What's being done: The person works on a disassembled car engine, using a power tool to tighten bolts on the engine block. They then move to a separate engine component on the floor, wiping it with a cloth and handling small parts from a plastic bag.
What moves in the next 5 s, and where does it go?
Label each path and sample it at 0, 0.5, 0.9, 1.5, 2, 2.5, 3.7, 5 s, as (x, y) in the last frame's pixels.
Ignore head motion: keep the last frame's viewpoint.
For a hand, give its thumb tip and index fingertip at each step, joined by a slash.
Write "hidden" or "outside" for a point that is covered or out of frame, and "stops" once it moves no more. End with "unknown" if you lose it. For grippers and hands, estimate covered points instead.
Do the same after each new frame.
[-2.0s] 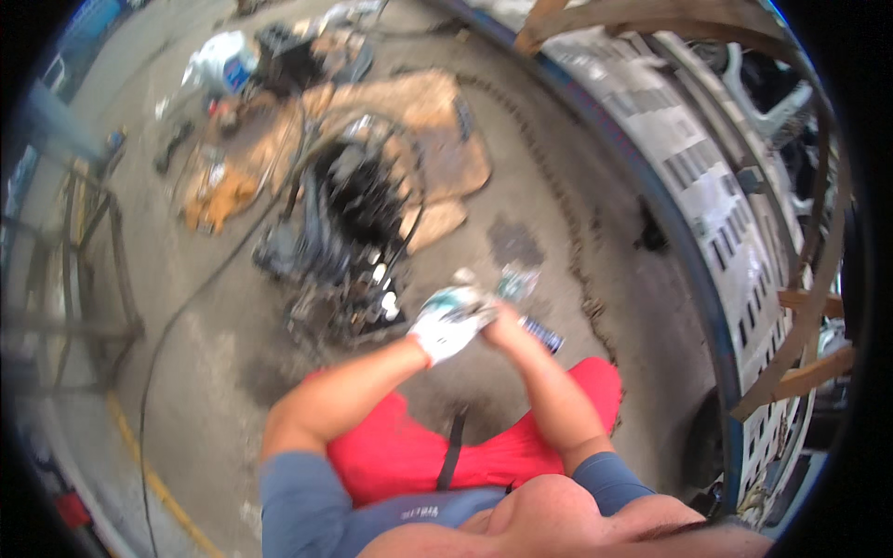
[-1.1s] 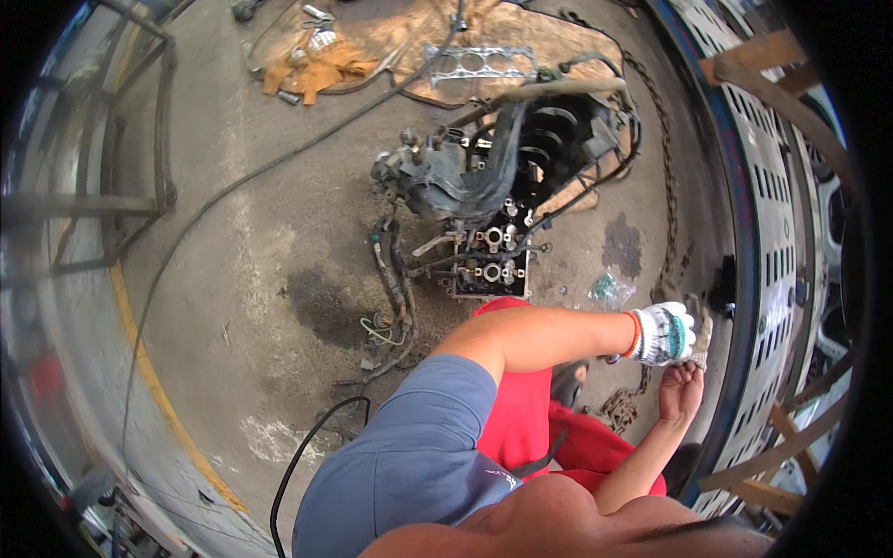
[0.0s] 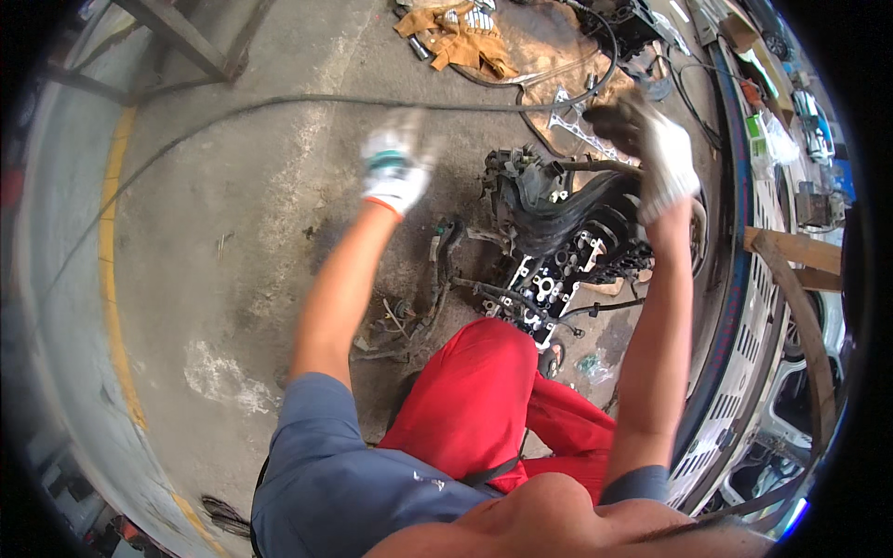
orange cloth with striped patch: (460, 36) (460, 36) (460, 36) (456, 39) (498, 3) (804, 139) (611, 352) (608, 267)
dirty white work glove: (650, 151) (555, 50) (523, 79) (522, 62) outside hidden (632, 378) (590, 268)
left hand: (438, 148)/(411, 119) (333, 188)/(313, 167) (334, 194)/(315, 171) (333, 195)/(314, 171) (335, 194)/(315, 170) (329, 188)/(311, 164) (613, 358)/(608, 350) (633, 202)/(640, 192)
right hand: (631, 109)/(611, 103) (528, 49)/(533, 37) (506, 77)/(515, 75) (492, 56)/(514, 55) outside (813, 211)/(814, 202) (649, 359)/(631, 344) (576, 261)/(578, 252)

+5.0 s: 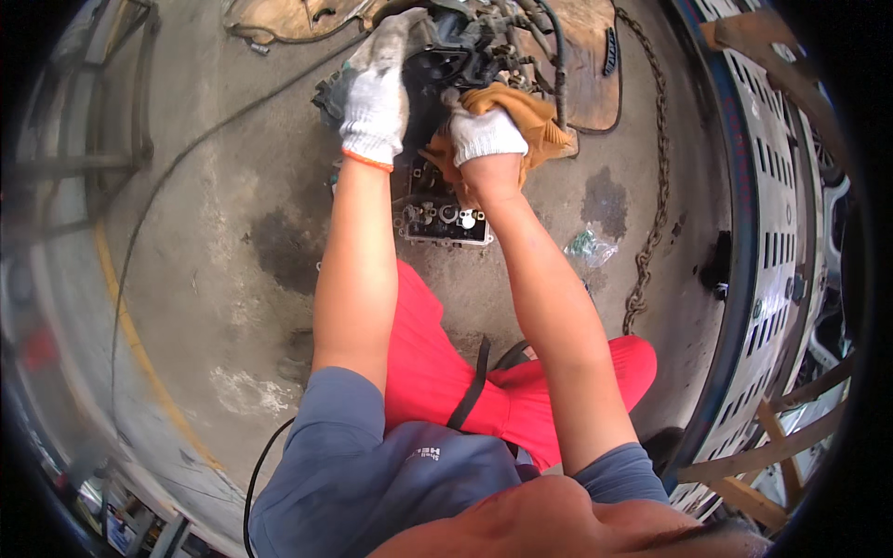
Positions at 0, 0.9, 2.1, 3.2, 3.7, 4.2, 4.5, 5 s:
orange cloth with striped patch: (519, 123) (495, 173) (431, 259) (566, 219) (642, 213) (605, 253) (631, 277) (597, 262)
dirty white work glove: (484, 133) (492, 202) (577, 264) (535, 372) (552, 350) (566, 331) (552, 321) (589, 380)
left hand: (399, 31)/(424, 16) (388, 41)/(399, 25) (403, 287)/(389, 278) (529, 321)/(511, 306) (553, 311)/(532, 281) (597, 300)/(583, 269) (593, 382)/(591, 369) (618, 341)/(611, 312)
right hand: (459, 133)/(461, 123) (465, 200)/(459, 183) (579, 224)/(535, 227) (612, 228)/(571, 221) (657, 237)/(633, 203) (613, 250)/(594, 225) (651, 221)/(631, 200) (589, 212)/(565, 199)

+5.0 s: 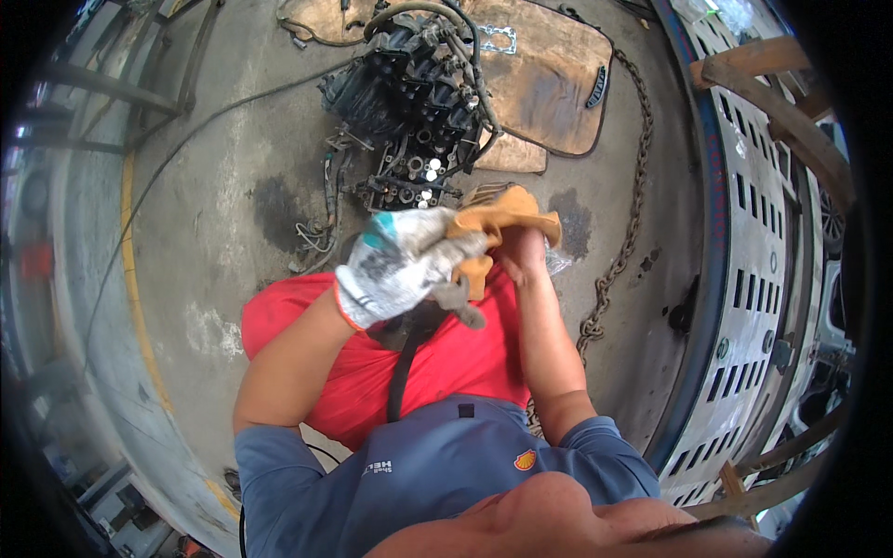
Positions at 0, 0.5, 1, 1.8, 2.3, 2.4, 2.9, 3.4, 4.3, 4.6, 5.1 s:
orange cloth with striped patch: (500, 226) (448, 228) (441, 162) (413, 110) (410, 121) (411, 131) (393, 119) (399, 127) (399, 127) (400, 158) (405, 146)
dirty white work glove: (449, 296) (439, 337) hidden hidden (364, 90) stops
left hand: (473, 256)/(478, 240) (480, 325)/(476, 287) (333, 53)/(329, 51) (380, 38)/(384, 46) (375, 39)/(382, 62) (375, 40)/(378, 60) (377, 48)/(378, 56) (384, 59)/(379, 49) (378, 72)/(379, 41) (374, 53)/(370, 43) (372, 57)/(369, 44)
right hand: (517, 200)/(499, 188) (435, 223)/(428, 199) (426, 132)/(438, 106) (413, 56)/(432, 71) (400, 58)/(426, 71) (411, 78)/(435, 91) (385, 65)/(395, 68) (418, 97)/(422, 108) (427, 97)/(425, 97) (427, 140)/(421, 145) (422, 110)/(437, 109)

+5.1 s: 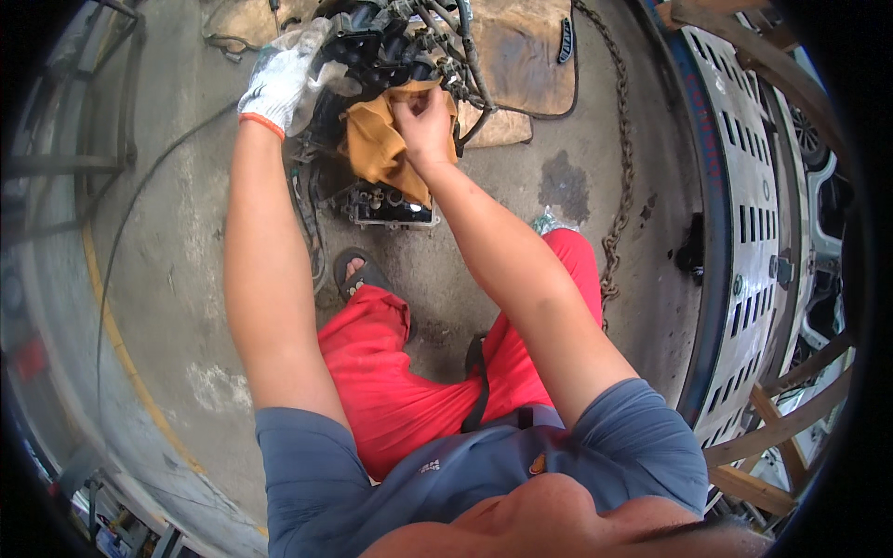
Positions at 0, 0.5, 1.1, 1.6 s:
orange cloth with striped patch: (384, 142) (383, 156) (400, 165) (391, 159)
left hand: (328, 46)/(319, 34) (334, 46)/(325, 35) (319, 36)/(320, 52) (323, 52)/(324, 34)
right hand: (395, 98)/(411, 93) (395, 117)/(408, 119) (426, 136)/(433, 139) (419, 128)/(425, 129)

